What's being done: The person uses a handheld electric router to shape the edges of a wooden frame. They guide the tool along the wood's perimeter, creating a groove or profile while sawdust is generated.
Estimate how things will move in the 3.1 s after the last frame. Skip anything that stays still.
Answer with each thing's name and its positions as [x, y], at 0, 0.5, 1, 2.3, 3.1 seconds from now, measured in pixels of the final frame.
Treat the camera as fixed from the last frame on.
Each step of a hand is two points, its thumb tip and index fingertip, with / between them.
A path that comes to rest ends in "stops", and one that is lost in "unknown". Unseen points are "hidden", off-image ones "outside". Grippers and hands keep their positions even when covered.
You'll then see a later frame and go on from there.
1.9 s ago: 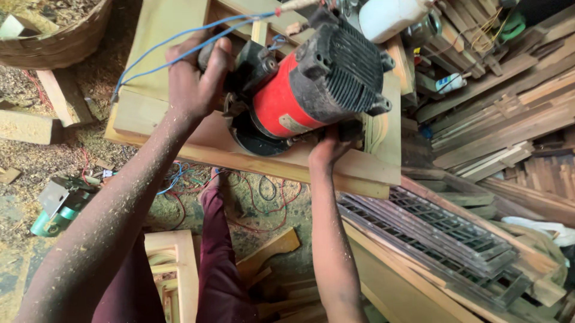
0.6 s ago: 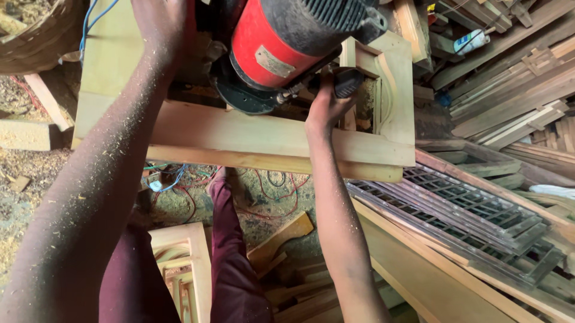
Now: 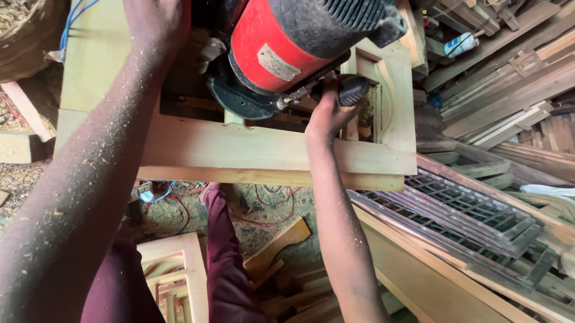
red and black electric router: [283, 40] [299, 44] [304, 50] [321, 55] [324, 55]
right hand: [333, 79]/[339, 79] [341, 88]/[346, 84] [345, 90]/[354, 87] [358, 88]/[359, 84] [361, 85]/[359, 86]

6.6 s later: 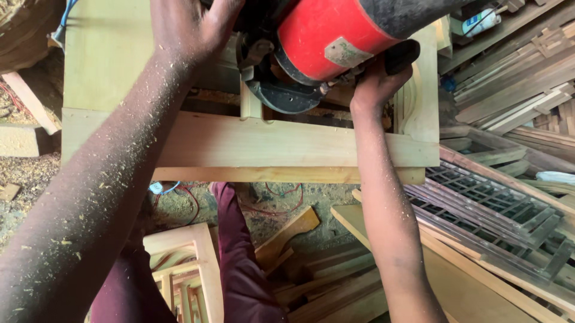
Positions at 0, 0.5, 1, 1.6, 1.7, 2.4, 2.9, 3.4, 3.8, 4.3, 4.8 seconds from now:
red and black electric router: [331, 31] [328, 36] [338, 38] [344, 38] [345, 40] [351, 46] [350, 48] [350, 52] [355, 52] [363, 57] [367, 54]
right hand: [381, 46]/[381, 48] [380, 54]/[381, 53] [381, 62]/[386, 60] [382, 66]/[387, 66] [384, 66]/[391, 67] [385, 69]/[386, 71] [386, 70]/[390, 70] [387, 69]/[389, 72] [390, 69]/[392, 72] [395, 70]/[394, 74] [400, 72]/[401, 74]

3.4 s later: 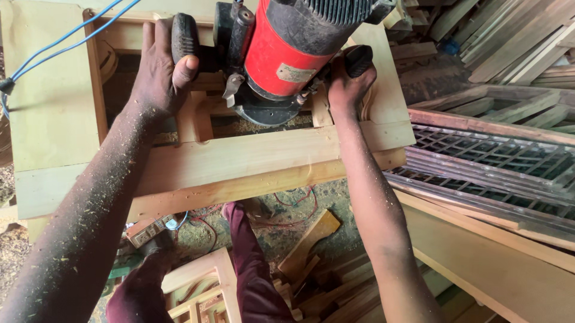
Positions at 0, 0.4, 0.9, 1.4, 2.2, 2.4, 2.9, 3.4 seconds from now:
red and black electric router: [287, 52] [290, 51] [296, 53] [302, 49] [307, 53] [311, 53] [315, 56] [321, 49]
left hand: [198, 61]/[186, 28] [201, 66]/[180, 11] [207, 71]/[159, 1] [214, 69]/[191, 11] [214, 75]/[203, 45] [215, 72]/[208, 42] [222, 77]/[208, 40] [215, 68]/[190, 47]
right hand: [339, 56]/[342, 58] [342, 55]/[345, 57] [345, 55]/[346, 59] [352, 55]/[356, 56] [355, 55]/[360, 56] [358, 54]/[361, 56] [364, 57]/[365, 61] [374, 57]/[384, 58]

